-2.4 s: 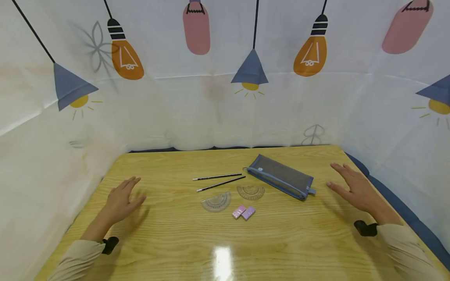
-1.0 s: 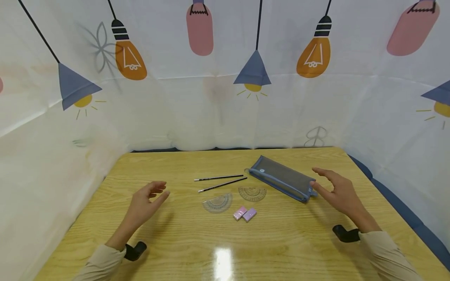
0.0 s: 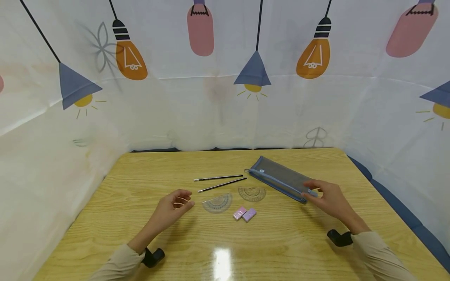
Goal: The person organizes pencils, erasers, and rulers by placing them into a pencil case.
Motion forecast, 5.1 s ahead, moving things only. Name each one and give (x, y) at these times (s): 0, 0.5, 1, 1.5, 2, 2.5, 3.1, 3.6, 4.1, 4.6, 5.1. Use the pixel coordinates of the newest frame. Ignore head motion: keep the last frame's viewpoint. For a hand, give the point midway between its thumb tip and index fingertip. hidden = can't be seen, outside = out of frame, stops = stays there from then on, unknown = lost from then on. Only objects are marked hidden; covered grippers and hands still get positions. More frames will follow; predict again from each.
left hand: (192, 201) (201, 205) (208, 208) (213, 209) (220, 212) (223, 211) (227, 214) (232, 215) (237, 218) stops

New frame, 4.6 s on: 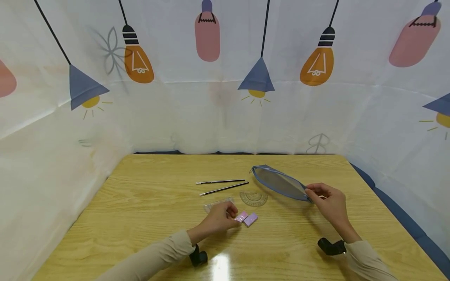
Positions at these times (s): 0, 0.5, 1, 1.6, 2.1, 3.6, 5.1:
pink eraser: (241, 217) (241, 217) (241, 217) (239, 214) (241, 207) (256, 192) (269, 190)
left hand: (240, 223) (240, 225) (238, 225) (238, 220) (239, 212) (254, 197) (267, 195)

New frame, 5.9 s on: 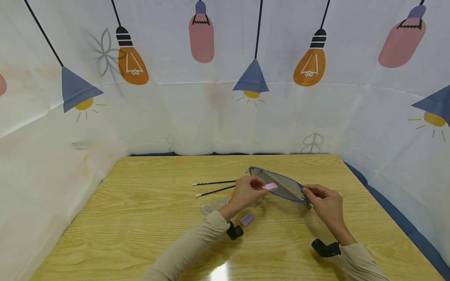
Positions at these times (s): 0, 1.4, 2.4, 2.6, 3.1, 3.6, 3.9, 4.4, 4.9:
left hand: (268, 191) (274, 191) (276, 193) (276, 193) (277, 192) (273, 191) (269, 190) (264, 191) (260, 192)

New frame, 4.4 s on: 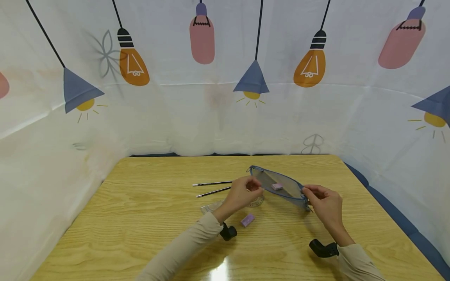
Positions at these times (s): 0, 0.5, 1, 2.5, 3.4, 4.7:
purple eraser: (247, 220) (247, 220) (247, 220) (247, 220) (248, 220) (247, 204)
left hand: (264, 191) (260, 193) (255, 196) (249, 222) (248, 226) (247, 210)

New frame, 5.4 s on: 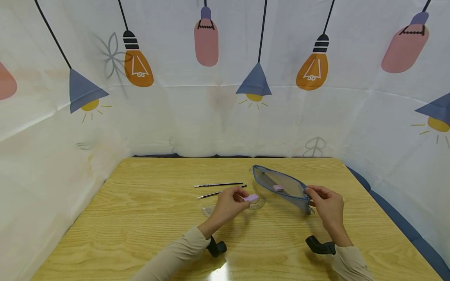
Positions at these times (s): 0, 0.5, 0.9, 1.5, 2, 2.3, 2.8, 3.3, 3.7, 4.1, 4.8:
purple eraser: (252, 198) (254, 194) (256, 190) (260, 188) (263, 186) (264, 185) (270, 185) (274, 186) (277, 187) stops
left hand: (250, 203) (254, 198) (256, 194) (259, 192) (262, 190) (262, 189) (269, 187) (272, 189) (276, 189) (279, 188) (280, 187)

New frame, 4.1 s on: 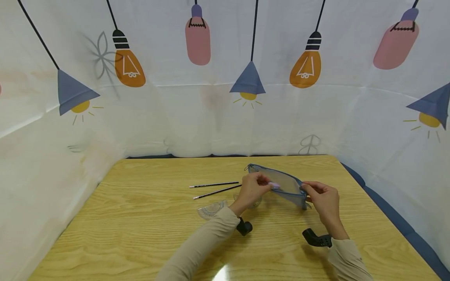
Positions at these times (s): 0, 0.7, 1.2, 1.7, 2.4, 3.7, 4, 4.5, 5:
left hand: (274, 186) (275, 186) (276, 189) (277, 189) (277, 187) (270, 184) (266, 184) (255, 190) (241, 191)

